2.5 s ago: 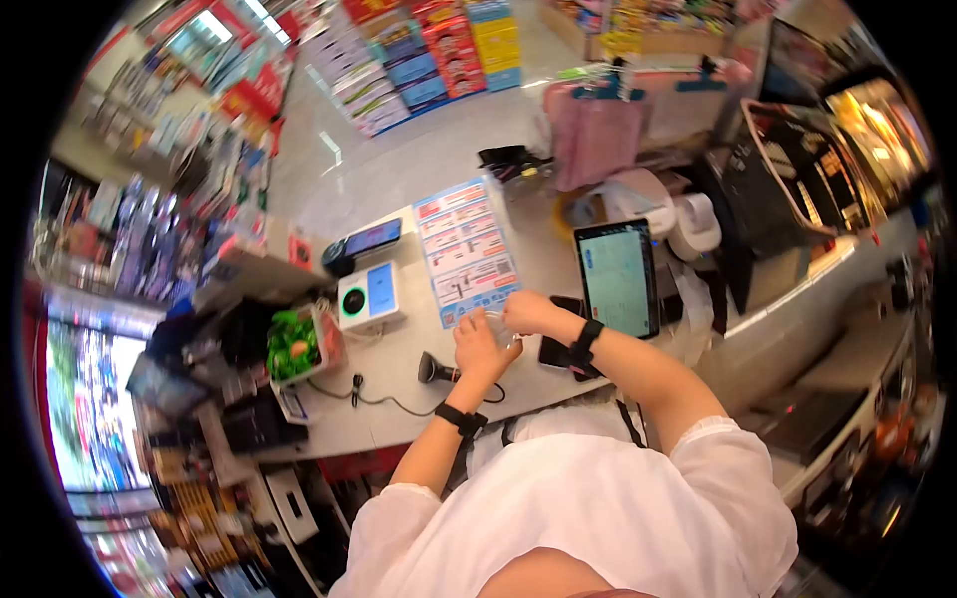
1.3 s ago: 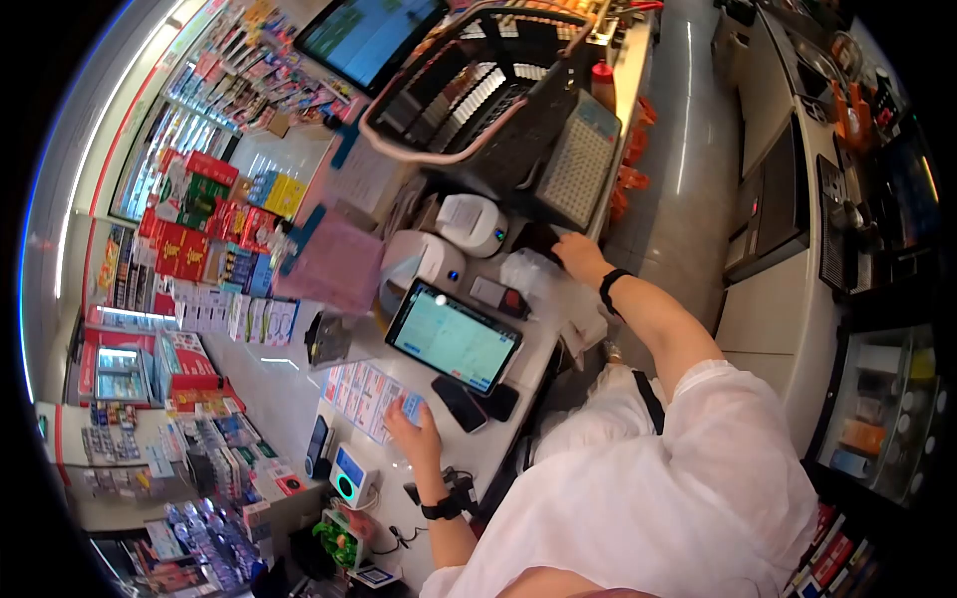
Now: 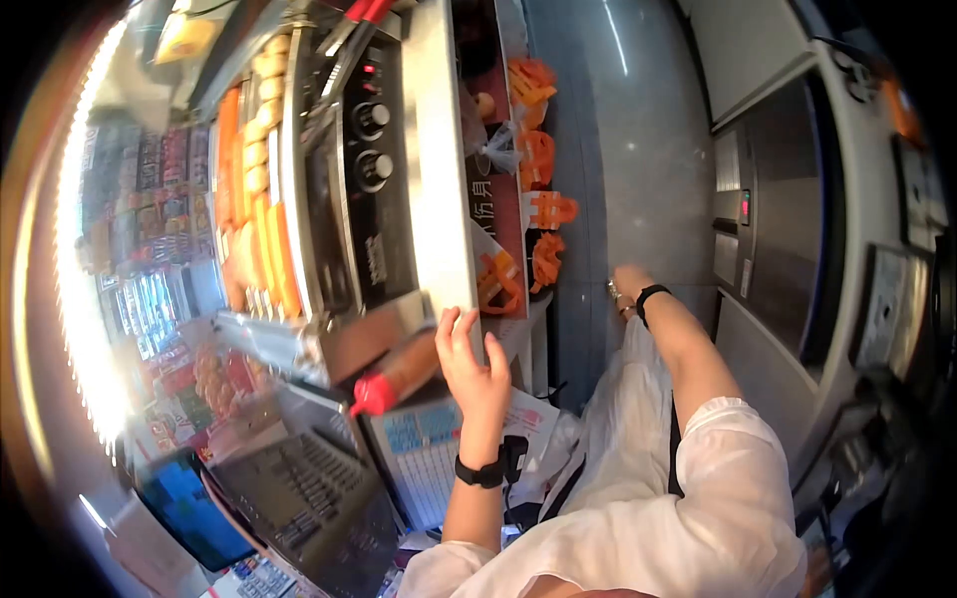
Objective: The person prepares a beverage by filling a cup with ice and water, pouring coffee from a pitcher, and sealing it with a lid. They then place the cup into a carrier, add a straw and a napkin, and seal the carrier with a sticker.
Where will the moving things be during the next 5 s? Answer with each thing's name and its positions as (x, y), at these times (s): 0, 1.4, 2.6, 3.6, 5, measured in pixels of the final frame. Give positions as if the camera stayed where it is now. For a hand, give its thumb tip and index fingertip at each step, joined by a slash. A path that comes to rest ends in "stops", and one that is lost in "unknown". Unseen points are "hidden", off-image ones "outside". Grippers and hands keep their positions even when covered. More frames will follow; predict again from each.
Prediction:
white carrier bag with orange handles: (495, 274) (533, 241) outside outside outside
left hand: (487, 337)/(473, 313) (487, 306)/(458, 270) outside outside outside
right hand: (622, 281)/(620, 281) (555, 299)/(554, 298) outside outside outside

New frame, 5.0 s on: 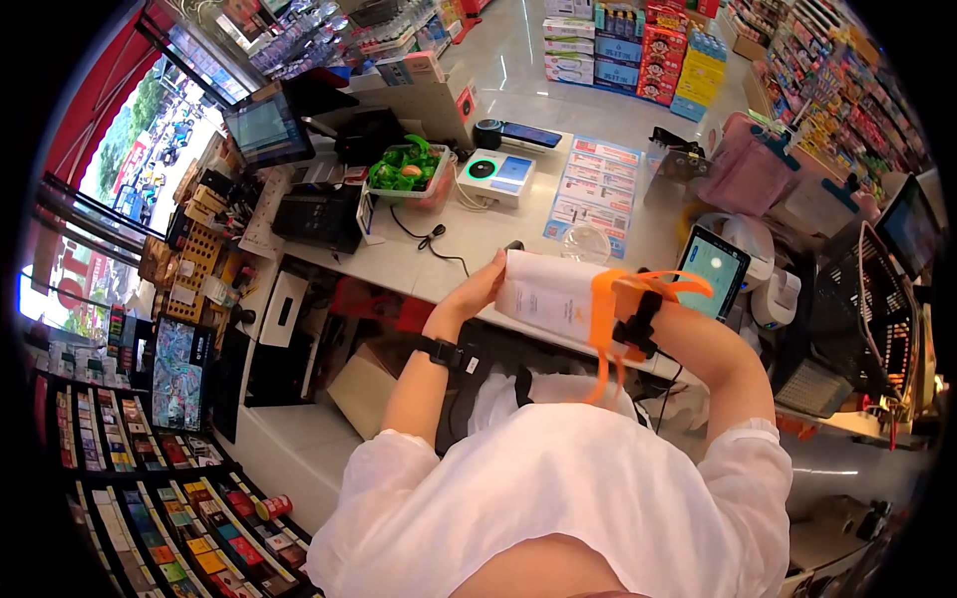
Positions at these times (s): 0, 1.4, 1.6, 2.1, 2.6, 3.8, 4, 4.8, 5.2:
white carrier bag with orange handles: (565, 299) (501, 269) (484, 265) (499, 260) (493, 224) (485, 187) (507, 180) (571, 193) (599, 191)
lidded clear cup of iced coffee: (586, 245) (586, 245) (586, 245) (586, 245) (586, 245) (627, 203) (624, 203) (636, 204) (650, 124)
moulded pulp cup holder: hidden hidden hidden hidden (637, 207) (612, 226) (612, 226) (632, 234) (629, 163)
left hand: (503, 249)/(525, 261) (472, 233)/(460, 237) (453, 236)/(448, 237) (461, 228)/(456, 219) (456, 205)/(458, 187) (452, 165)/(468, 149) (474, 154)/(488, 139) (541, 171)/(549, 157) (565, 171)/(574, 156)
right hand: (528, 307)/(516, 289) (691, 215)/(683, 213) (783, 245)/(783, 241) (794, 247)/(791, 243) (647, 218)/(644, 213) (616, 213)/(645, 183) (611, 213)/(641, 191) (630, 222)/(649, 194) (676, 168)/(686, 116)

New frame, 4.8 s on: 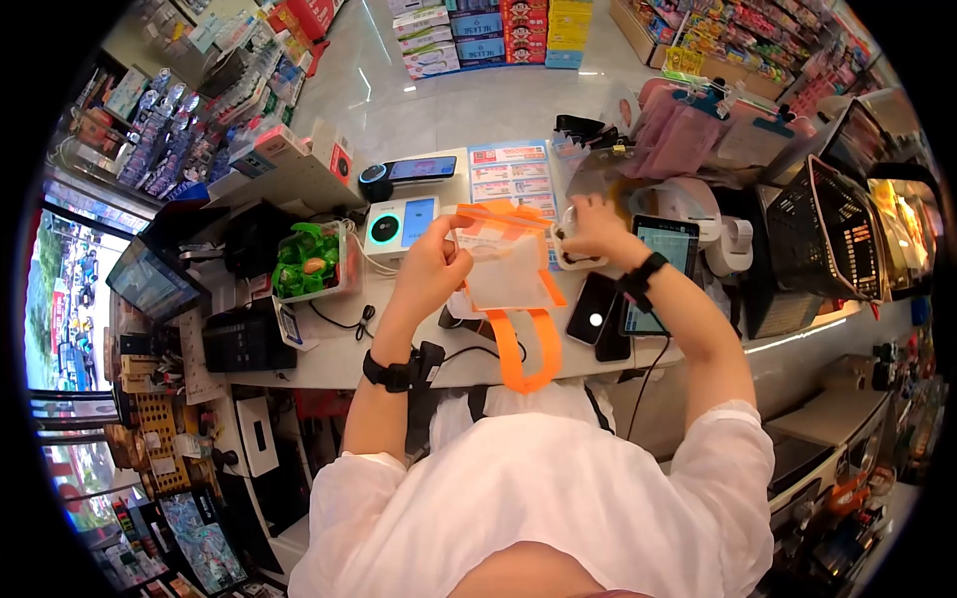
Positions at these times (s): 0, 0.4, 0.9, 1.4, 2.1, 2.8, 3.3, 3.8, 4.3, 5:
white carrier bag with orange handles: (507, 266) (538, 252) (521, 272) (528, 281) (495, 284) (502, 301) (495, 293) (472, 271) (494, 291) (500, 274)
lidded clear cup of iced coffee: (571, 227) (630, 247) (512, 268) (488, 274) (487, 255) hidden hidden (468, 284) (468, 284) hidden
moulded pulp cup holder: (574, 254) (591, 262) (495, 278) hidden hidden hidden hidden hidden hidden hidden
left hand: (464, 254)/(466, 229) (492, 243)/(494, 215) (487, 274)/(489, 242) (493, 280)/(486, 236) (479, 323)/(473, 268) (530, 366)/(545, 338) (499, 344)/(507, 342) (461, 297)/(461, 299) (476, 301)/(474, 291) (482, 311)/(469, 306)
right hand: (569, 244)/(578, 202) (658, 265)/(649, 167) (546, 275)/(547, 204) (510, 291)/(511, 230) (494, 312)/(495, 259) (508, 305)/(509, 275) (490, 305)/(483, 264) (513, 254)/(504, 230) (522, 283)/(510, 263) (501, 319)/(496, 265)

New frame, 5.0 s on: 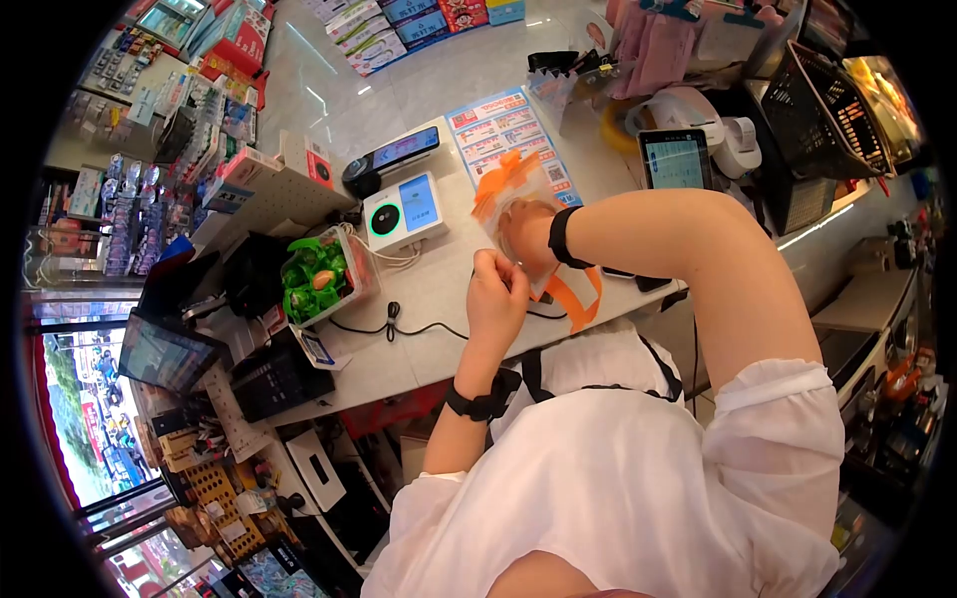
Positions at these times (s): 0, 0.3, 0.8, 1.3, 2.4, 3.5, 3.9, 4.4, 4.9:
white carrier bag with orange handles: (523, 224) (532, 215) (536, 215) (547, 221) hidden hidden hidden hidden hidden
left hand: (518, 267)/(503, 266) (512, 259)/(497, 260) (525, 221)/(515, 214) (566, 221)/(553, 206) (865, 383)/(869, 382) (901, 409)/(902, 409) (902, 442)/(903, 444) unknown
right hand: (537, 273)/(515, 219) (537, 256)/(530, 224) (578, 205)/(569, 182) (702, 262)/(700, 246) unknown

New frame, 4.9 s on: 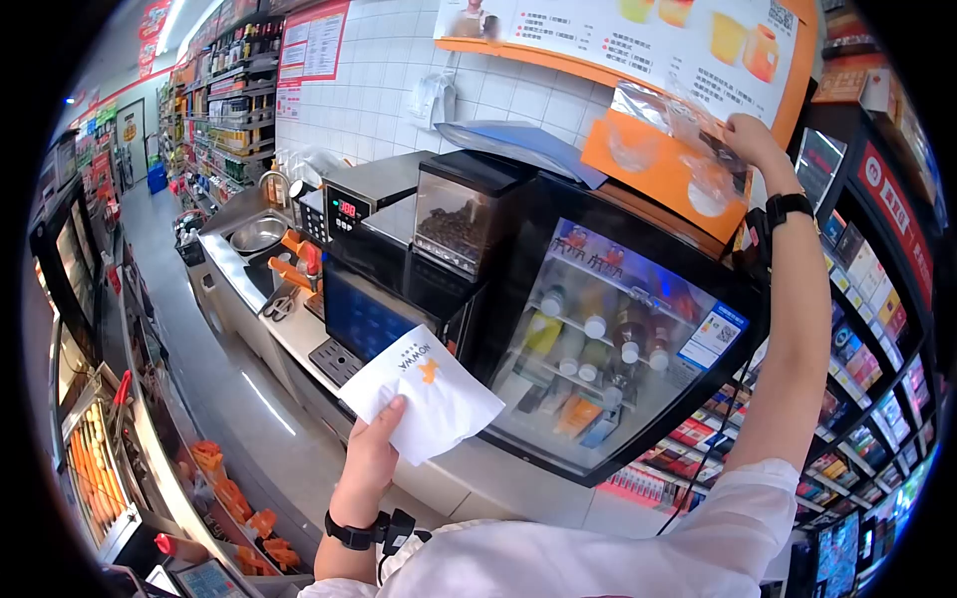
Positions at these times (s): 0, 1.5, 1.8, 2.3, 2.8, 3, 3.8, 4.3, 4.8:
white napkin with logo: (422, 395) (425, 434) (490, 497) (511, 597) outside outside hidden hidden hidden
paper-wrapped straw: hidden (722, 105) (573, 492) (517, 585) outside outside hidden hidden hidden
left hand: (397, 400)/(404, 378) (422, 458)/(419, 420) (476, 526)/(483, 482) outside/(494, 587) outside outside unknown
right hand: (724, 130)/(727, 134) (768, 77)/(761, 49) (552, 421)/(534, 416) (470, 549)/(466, 543) outside outside unknown

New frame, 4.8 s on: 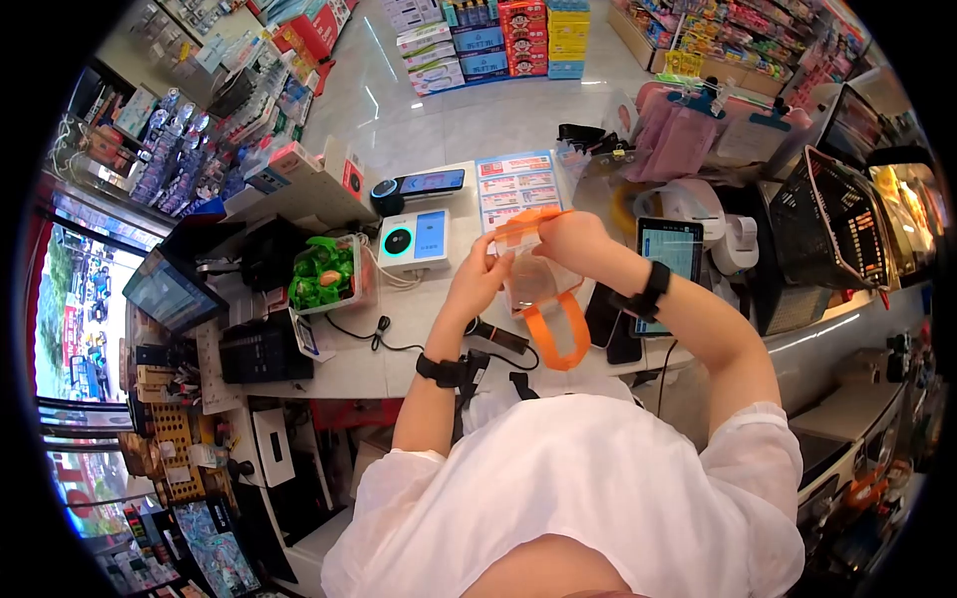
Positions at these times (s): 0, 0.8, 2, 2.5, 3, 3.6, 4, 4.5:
left hand: (510, 259)/(498, 236) (503, 239)/(505, 237) (504, 295)/(508, 280) (505, 275)/(516, 268) (517, 304)/(524, 279) (517, 270)/(520, 259) (511, 263)/(497, 243) (509, 268)/(513, 262)
right hand: (550, 246)/(555, 242) (514, 234)/(518, 227) (566, 287)/(560, 275) (573, 270)/(561, 258) (577, 267)/(571, 253) (562, 267)/(568, 253) (552, 264)/(548, 251) (577, 259)/(572, 256)

